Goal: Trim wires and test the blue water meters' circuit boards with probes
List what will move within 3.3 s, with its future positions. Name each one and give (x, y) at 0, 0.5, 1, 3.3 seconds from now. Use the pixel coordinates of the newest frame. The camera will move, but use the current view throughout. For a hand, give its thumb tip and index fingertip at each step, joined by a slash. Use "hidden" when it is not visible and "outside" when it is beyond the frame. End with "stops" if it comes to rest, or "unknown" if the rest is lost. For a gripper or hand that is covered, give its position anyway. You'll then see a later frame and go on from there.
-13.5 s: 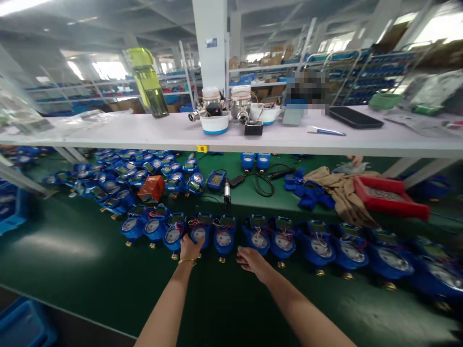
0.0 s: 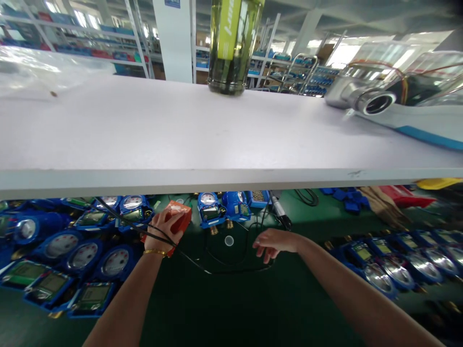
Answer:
orange box: (169, 227) (167, 225) (168, 222) (164, 235)
black probe cable: (217, 272) (214, 259) (215, 267) (215, 267)
left hand: (178, 230)/(181, 214) (178, 228)/(180, 213) (180, 221)/(178, 208) (179, 333)/(171, 310)
right hand: (255, 246)/(255, 250) (241, 219)/(244, 218) (239, 212)/(244, 209) unknown

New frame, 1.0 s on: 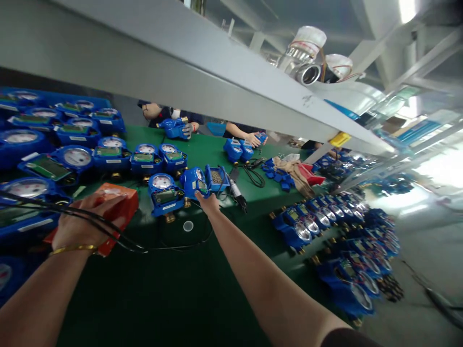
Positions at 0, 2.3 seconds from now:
orange box: (100, 218) (91, 236)
left hand: (119, 214)/(116, 197) outside/(103, 336)

